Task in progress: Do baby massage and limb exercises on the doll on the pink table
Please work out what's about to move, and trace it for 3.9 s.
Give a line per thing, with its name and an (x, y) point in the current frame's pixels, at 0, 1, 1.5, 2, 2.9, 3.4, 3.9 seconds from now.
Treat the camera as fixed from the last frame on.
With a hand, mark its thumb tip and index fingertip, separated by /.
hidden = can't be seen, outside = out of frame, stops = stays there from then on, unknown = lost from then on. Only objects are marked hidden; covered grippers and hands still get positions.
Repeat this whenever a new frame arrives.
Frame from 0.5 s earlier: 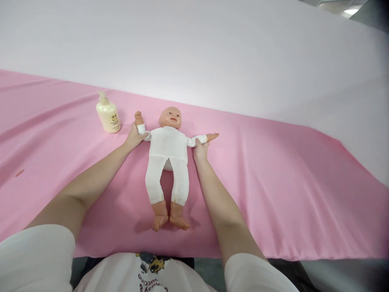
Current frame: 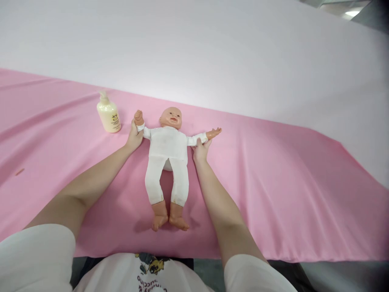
left hand: (146, 129)/(139, 116) (154, 144)/(161, 135) unknown
right hand: (199, 136)/(216, 129) (182, 145)/(177, 136) (202, 136)/(210, 131) (190, 136)/(210, 129) (184, 143)/(181, 132) (194, 137)/(211, 130) (196, 138)/(218, 130)

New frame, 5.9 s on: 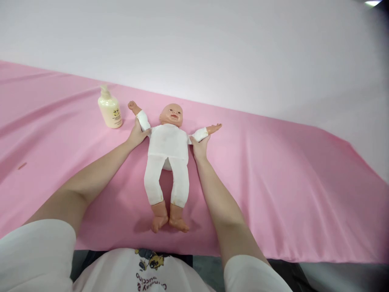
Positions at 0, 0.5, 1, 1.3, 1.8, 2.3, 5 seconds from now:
left hand: (149, 130)/(142, 116) (150, 134)/(161, 125) (151, 132)/(155, 120) (150, 130)/(147, 123) (147, 124)/(142, 113) (151, 134)/(161, 126) (148, 125)/(142, 116)
right hand: (191, 134)/(214, 125) (188, 142)/(184, 130) (188, 137)/(193, 127) (191, 136)/(198, 126) (192, 135)/(202, 125) (185, 142)/(180, 133) unknown

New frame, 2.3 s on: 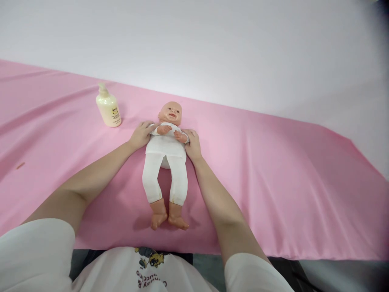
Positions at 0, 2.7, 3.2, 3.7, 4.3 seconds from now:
left hand: (150, 132)/(160, 124) (147, 123)/(141, 114) (148, 123)/(141, 113) (150, 133)/(158, 122) (152, 130)/(155, 119)

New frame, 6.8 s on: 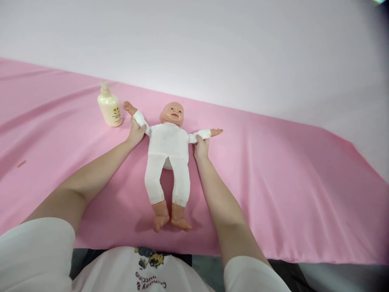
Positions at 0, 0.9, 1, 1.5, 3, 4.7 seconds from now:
left hand: (146, 124)/(139, 114) (152, 130)/(156, 117) (152, 129)/(155, 116) (152, 128)/(140, 114) (154, 132)/(161, 119) (154, 131)/(158, 120)
right hand: (196, 135)/(201, 131) (189, 136)/(191, 129) (190, 136)/(193, 129) (196, 133)/(201, 128) (188, 136)/(192, 127) (188, 138)/(190, 129)

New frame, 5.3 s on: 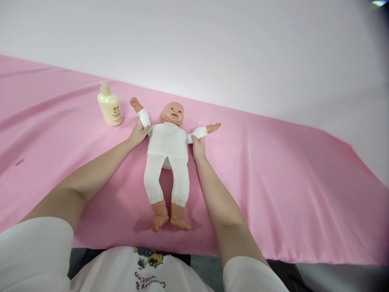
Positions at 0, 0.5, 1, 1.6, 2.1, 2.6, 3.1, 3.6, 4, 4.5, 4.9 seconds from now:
left hand: (150, 126)/(145, 116) (153, 127)/(155, 118) unknown
right hand: (192, 136)/(195, 131) (188, 137)/(188, 130) (188, 137)/(189, 129) (193, 135)/(196, 132) (189, 137)/(191, 128) (185, 139)/(183, 131) (191, 136)/(193, 127) (193, 135)/(204, 126) (188, 133)/(199, 119) (187, 139)/(186, 126) (187, 139)/(185, 127)

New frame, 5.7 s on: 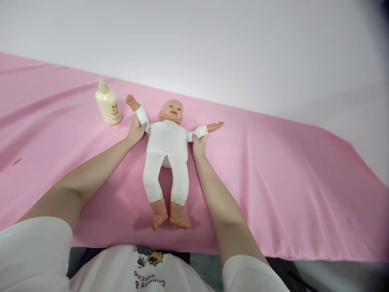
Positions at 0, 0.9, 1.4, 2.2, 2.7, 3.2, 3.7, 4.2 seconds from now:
left hand: (148, 122)/(143, 114) (151, 126)/(152, 118) (147, 121)/(142, 113) (150, 127)/(152, 117) (146, 123)/(143, 115) (146, 123)/(143, 115) (153, 128)/(155, 120) (152, 128)/(154, 118)
right hand: (193, 134)/(204, 126) (189, 133)/(197, 122) (194, 134)/(211, 124) (190, 135)/(195, 125) (194, 135)/(199, 126) (195, 135)/(203, 128) (187, 138)/(186, 127) (189, 134)/(191, 126)

